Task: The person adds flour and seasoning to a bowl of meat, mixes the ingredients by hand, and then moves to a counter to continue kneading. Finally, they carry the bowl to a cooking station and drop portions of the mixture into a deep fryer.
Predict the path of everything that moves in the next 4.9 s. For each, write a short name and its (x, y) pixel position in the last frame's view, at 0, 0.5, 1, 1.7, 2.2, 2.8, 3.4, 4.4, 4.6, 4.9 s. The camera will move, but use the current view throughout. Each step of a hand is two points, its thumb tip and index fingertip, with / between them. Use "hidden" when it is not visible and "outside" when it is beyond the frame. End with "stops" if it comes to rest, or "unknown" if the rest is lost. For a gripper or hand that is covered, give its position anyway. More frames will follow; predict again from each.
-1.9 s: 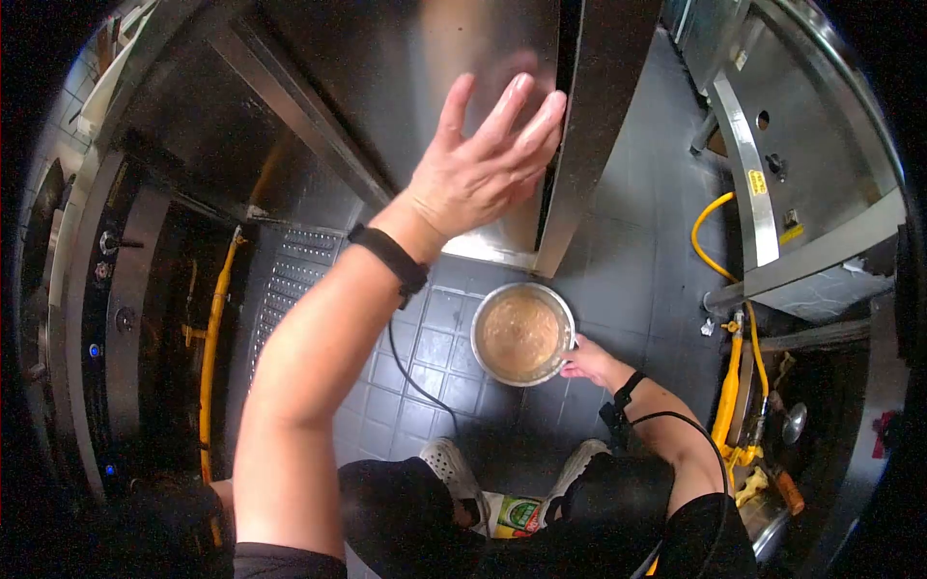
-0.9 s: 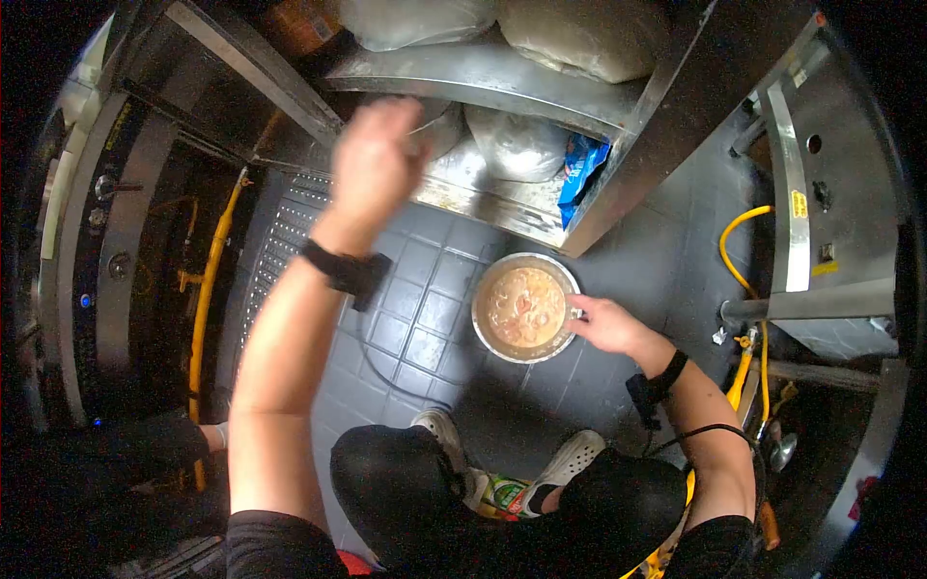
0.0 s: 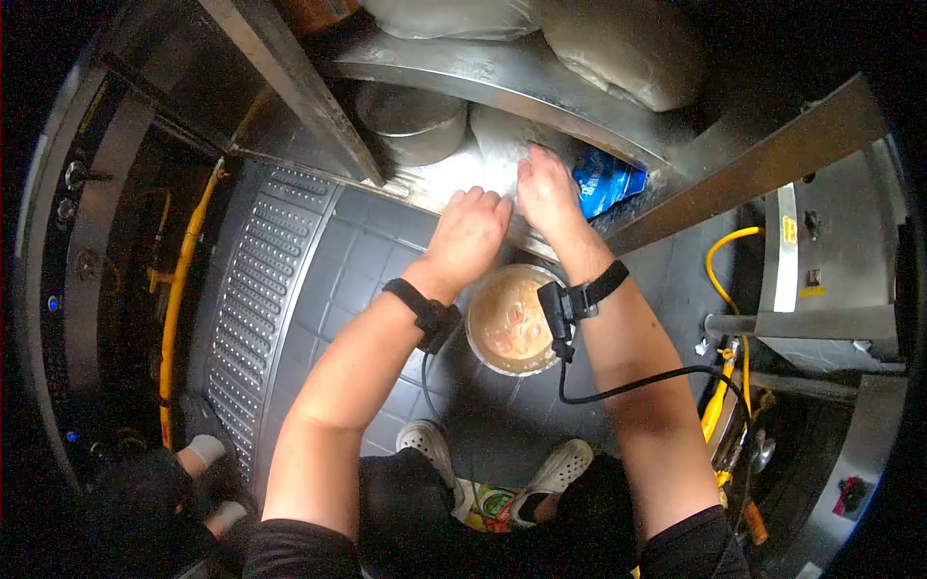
clear plastic bag of flour: (507, 152) (476, 162) (470, 162) (462, 160) (469, 161) (463, 165) (467, 156) (481, 153) (477, 155) (461, 159)
left hand: (494, 227)/(503, 217) (459, 230)/(460, 223) (462, 225)/(461, 217) (471, 225)/(468, 218) (472, 225)/(469, 215) (468, 221)/(464, 215) (467, 219)/(465, 211) (468, 221)/(470, 215) (467, 222)/(468, 215) (457, 216)/(464, 208)
right hand: (523, 163)/(528, 153) (500, 149)/(506, 142) (490, 143)/(499, 125) (463, 136)/(465, 107) (475, 116)/(489, 108) (471, 146)/(484, 138) (470, 135)/(477, 131) (517, 114)/(512, 111) (501, 86)/(497, 84) (522, 131)/(518, 129)

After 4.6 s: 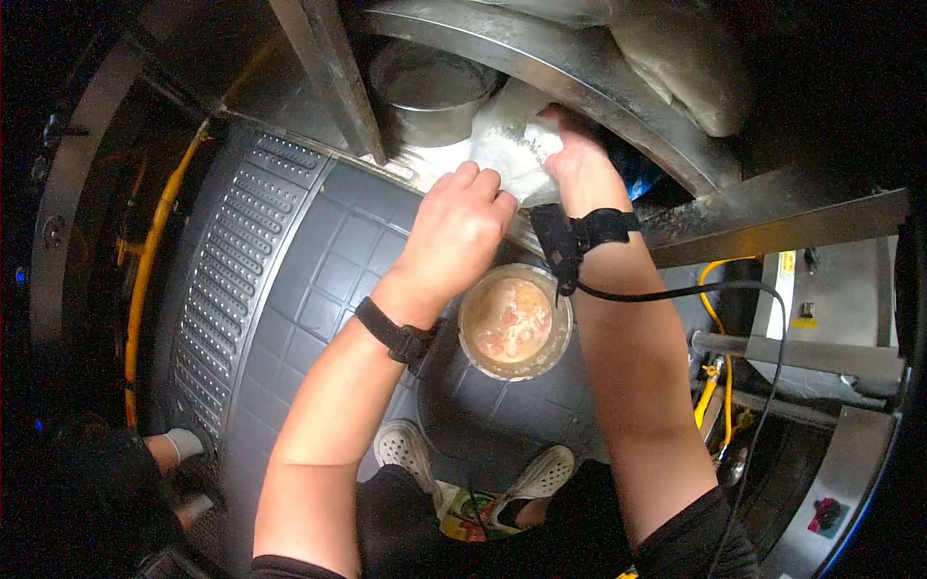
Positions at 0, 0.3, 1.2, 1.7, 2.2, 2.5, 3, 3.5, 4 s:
clear plastic bag of flour: (510, 145) (515, 148) (555, 150) stops
metal pot of white starch: (430, 94) (430, 94) (430, 94) (430, 94) (434, 99) (431, 96) (430, 259) (470, 308) (450, 282)
left hand: (494, 219)/(498, 212) (484, 211)/(493, 203) (543, 190)/(536, 173) (424, 186)/(398, 142) (450, 120)/(421, 106) (457, 118)/(418, 108) (398, 334)/(387, 314) (433, 371)/(429, 355) (415, 355)/(408, 334)
right hand: (530, 74)/(526, 72) (558, 126)/(554, 124) (527, 309)/(534, 300) (517, 319)/(525, 311) (517, 326)/(526, 324) (521, 335)/(527, 330) (524, 312)/(521, 291) (421, 344)/(431, 327) (446, 309)/(439, 291)

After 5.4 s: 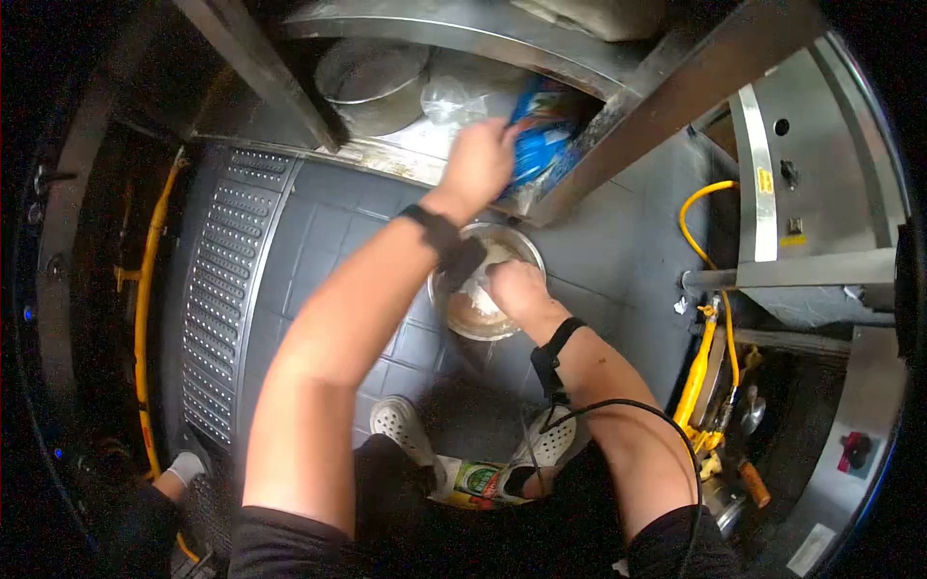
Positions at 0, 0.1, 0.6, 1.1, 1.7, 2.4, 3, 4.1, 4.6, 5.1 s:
steel mixing bowl of meat: (485, 284) (485, 284) (485, 284) (485, 284) (485, 284) (485, 284) (485, 284) (496, 280) (554, 364) hidden
blue seasoning bag: (540, 133) (516, 142) (390, 271) (482, 289) (442, 308) (545, 113) (547, 126) (545, 137) stops
left hand: (515, 131)/(505, 135) (477, 145)/(470, 149) (327, 259)/(317, 270) (437, 270)/(434, 270) (393, 299)/(381, 300) (516, 102)/(524, 91) (540, 176)/(512, 124) (463, 298)/(460, 277) (481, 405)/(484, 338) unknown
right hand: (494, 283)/(495, 284) (495, 282)/(498, 279) (445, 290)/(441, 278) (465, 292)/(447, 285) (436, 314)/(425, 312) (514, 274)/(521, 261) (477, 287)/(497, 258) (493, 257)/(506, 251) (555, 428)/(514, 407) unknown

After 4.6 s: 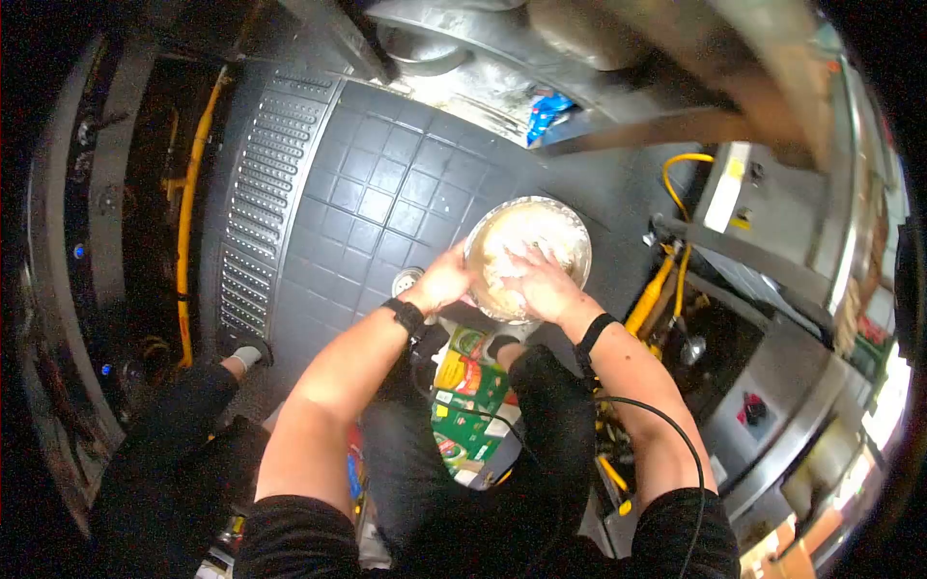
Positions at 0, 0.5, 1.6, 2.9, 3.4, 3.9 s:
steel mixing bowl of meat: (527, 259) (653, 433) outside outside outside outside
left hand: (481, 275)/(488, 237) (596, 508)/(627, 437) outside outside stops
right hand: (523, 299)/(500, 282) (674, 427)/(679, 390) outside outside outside outside

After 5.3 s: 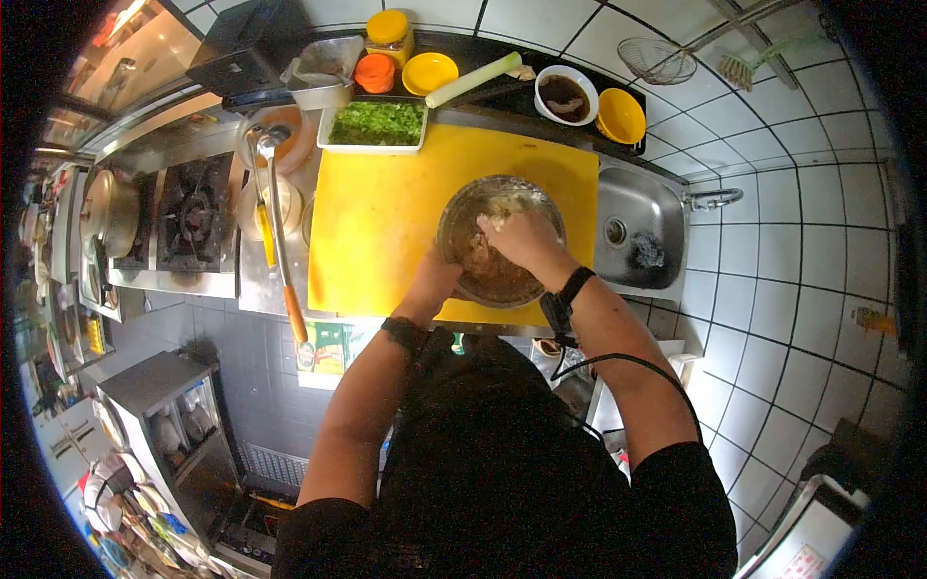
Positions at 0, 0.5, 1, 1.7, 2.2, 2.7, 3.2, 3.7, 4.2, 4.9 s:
right hand: (491, 228)/(502, 230) (499, 256)/(480, 233) (492, 236)/(486, 221) (490, 248)/(482, 224) (502, 248)/(478, 228) (506, 239)/(515, 230) (500, 245)/(486, 225) (515, 231)/(516, 225) (493, 220)/(490, 207) (506, 237)/(498, 220)

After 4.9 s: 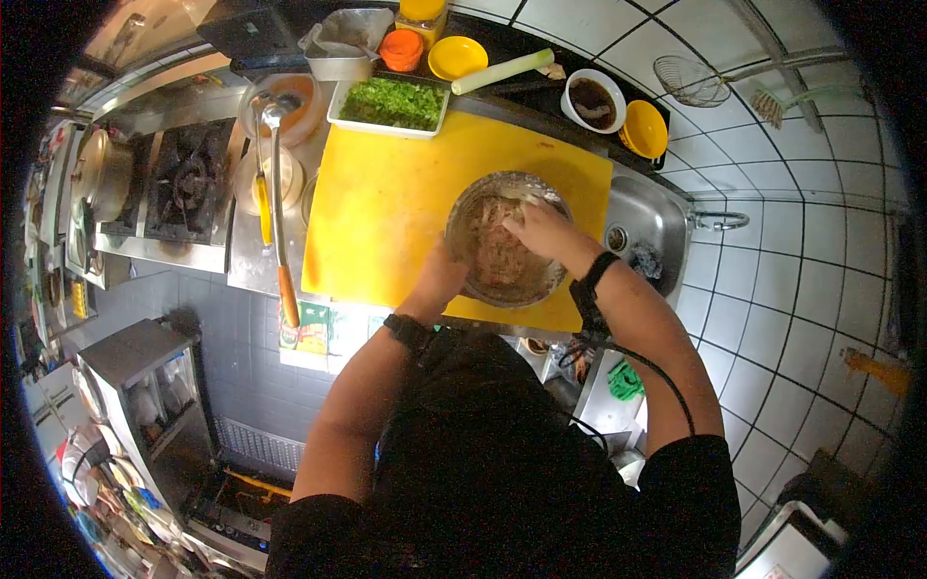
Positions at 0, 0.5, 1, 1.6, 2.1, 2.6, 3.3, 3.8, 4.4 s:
right hand: (516, 236)/(509, 217) (509, 246)/(497, 239) (498, 256)/(481, 224) (514, 243)/(522, 230) (523, 226)/(529, 219) (499, 255)/(480, 241) (494, 215)/(497, 216) (496, 237)/(486, 214) (529, 254)/(533, 250)

